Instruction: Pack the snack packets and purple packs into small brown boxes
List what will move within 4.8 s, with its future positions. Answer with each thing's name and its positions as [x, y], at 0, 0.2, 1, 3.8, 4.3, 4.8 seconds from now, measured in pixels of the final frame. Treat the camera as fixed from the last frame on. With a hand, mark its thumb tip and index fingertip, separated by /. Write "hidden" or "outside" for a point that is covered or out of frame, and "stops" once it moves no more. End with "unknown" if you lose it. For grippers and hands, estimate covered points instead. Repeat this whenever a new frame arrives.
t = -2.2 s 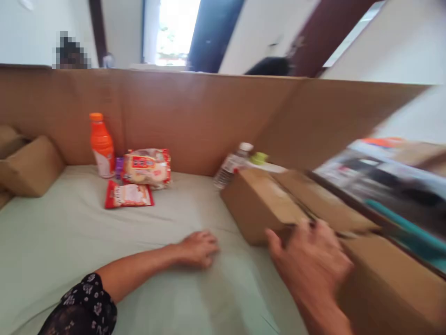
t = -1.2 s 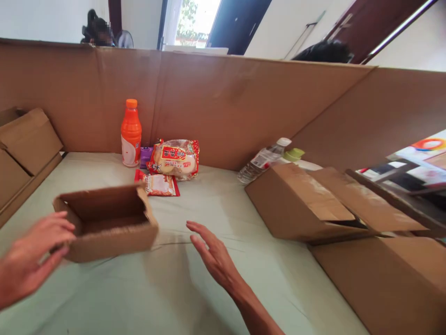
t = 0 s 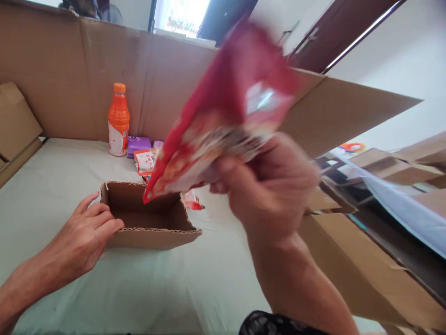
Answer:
small brown cardboard box: [150, 219] [142, 229] [143, 216] [303, 257] stops
small brown cardboard box: outside outside outside outside outside [101, 214]
red snack packet: [223, 116] [136, 203] [137, 219] hidden hidden hidden
large clear and red rice cracker packet: [193, 199] [193, 199] [193, 199] [170, 192] [150, 186] [160, 186]
left hand: [105, 227]/[120, 231] [107, 230]/[118, 232] [102, 236]/[106, 225] [158, 196]/[160, 182] unknown
right hand: [223, 157]/[229, 167] [161, 210]/[165, 219] [190, 223]/[179, 215] [181, 208]/[182, 193] [167, 205]/[169, 194] [175, 197]/[174, 192]

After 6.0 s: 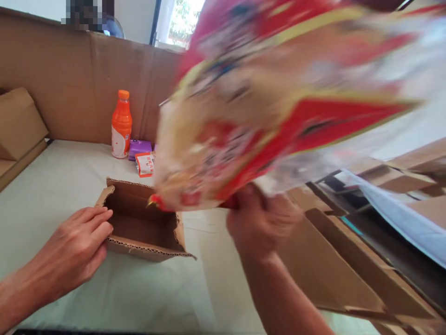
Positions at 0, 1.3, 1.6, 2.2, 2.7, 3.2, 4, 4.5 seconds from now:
small brown cardboard box: [143, 221] [145, 226] [144, 227] [140, 227] [143, 217] [147, 214] [147, 212] [166, 206]
large clear and red rice cracker packet: [272, 102] [119, 219] [124, 229] [140, 228] [146, 213] [146, 213] hidden hidden
left hand: [102, 236]/[108, 240] [99, 243]/[105, 245] [97, 245]/[103, 248] [98, 255]/[105, 255] [100, 238]/[106, 227] [108, 218]/[108, 195] [112, 220]/[120, 205] unknown
right hand: [232, 185]/[225, 182] [132, 234]/[128, 235] [125, 218]/[123, 218] [121, 222]/[116, 215] [176, 201]/[167, 204] [189, 216]/[175, 208] [173, 250]/[166, 213] [188, 238]/[186, 209]

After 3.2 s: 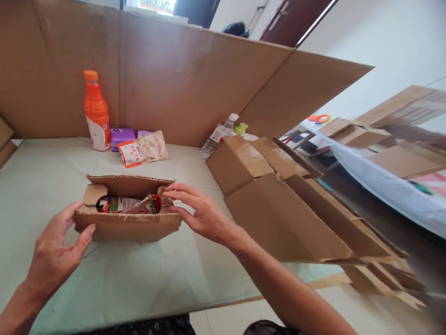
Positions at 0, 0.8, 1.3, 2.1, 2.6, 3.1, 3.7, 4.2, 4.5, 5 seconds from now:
small brown cardboard box: [129, 211] [129, 208] [156, 197] [226, 158] [214, 163] stops
small brown cardboard box: [5, 130] [5, 130] [5, 130] [5, 130] [5, 130] [58, 161] [123, 198] [125, 193] [124, 190] [124, 195]
beige and orange nut pouch: [143, 149] [143, 149] [143, 149] [143, 149] [143, 149] [143, 149] [143, 149] [141, 153] [174, 170] [243, 262]
left hand: [88, 223]/[82, 200] [93, 224]/[99, 207] unknown
right hand: [174, 205]/[159, 199] [161, 242]/[152, 205] [176, 226]/[171, 198] [221, 178]/[239, 163] [147, 244]/[141, 231] [144, 237]/[138, 225] [169, 196]/[156, 196] [153, 145]/[155, 148] [182, 173]/[185, 178] [266, 240]/[260, 250]

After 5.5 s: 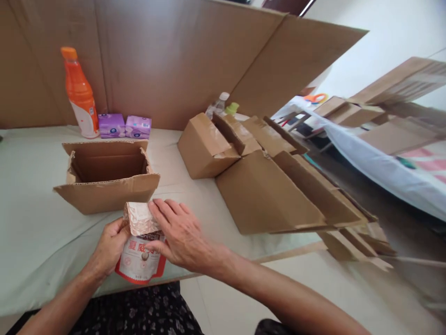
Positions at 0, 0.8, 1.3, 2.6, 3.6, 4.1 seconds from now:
beige and orange nut pouch: [141, 244] [147, 258] hidden [100, 182] hidden hidden
left hand: [143, 228]/[142, 226] [143, 241]/[144, 247] [94, 213]/[98, 188] [68, 204]/[74, 211] [66, 187]/[58, 165] [63, 174]/[72, 168]
right hand: [140, 243]/[147, 204] [159, 264]/[147, 221] unknown

